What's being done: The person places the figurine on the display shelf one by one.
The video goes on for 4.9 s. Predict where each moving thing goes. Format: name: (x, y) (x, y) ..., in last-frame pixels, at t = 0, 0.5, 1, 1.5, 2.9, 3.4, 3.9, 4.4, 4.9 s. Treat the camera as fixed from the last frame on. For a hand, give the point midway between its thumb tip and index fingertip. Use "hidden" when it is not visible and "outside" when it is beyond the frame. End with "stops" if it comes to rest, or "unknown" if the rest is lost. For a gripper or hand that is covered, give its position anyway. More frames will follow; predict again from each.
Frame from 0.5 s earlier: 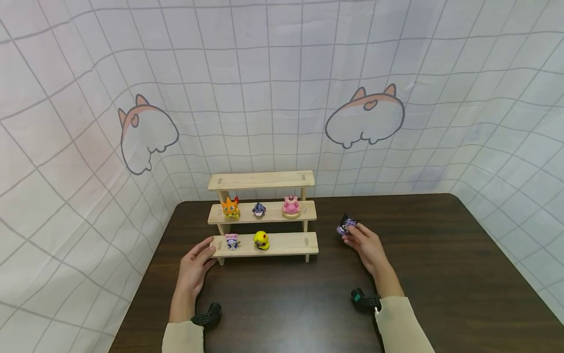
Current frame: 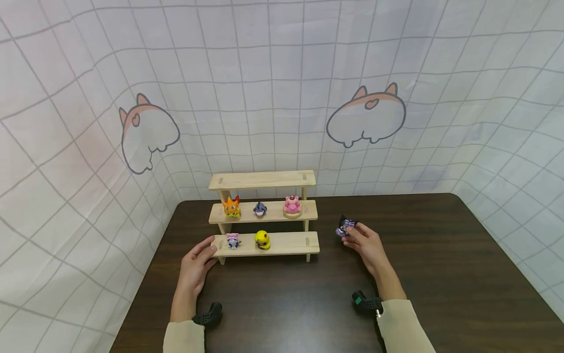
purple figurine with black ears: (345, 227) (336, 224) (319, 229) (307, 235) (298, 237) stops
right hand: (343, 226) (333, 221) (316, 225) (305, 230) (297, 234) (296, 234) (296, 234) (296, 234) (309, 238)

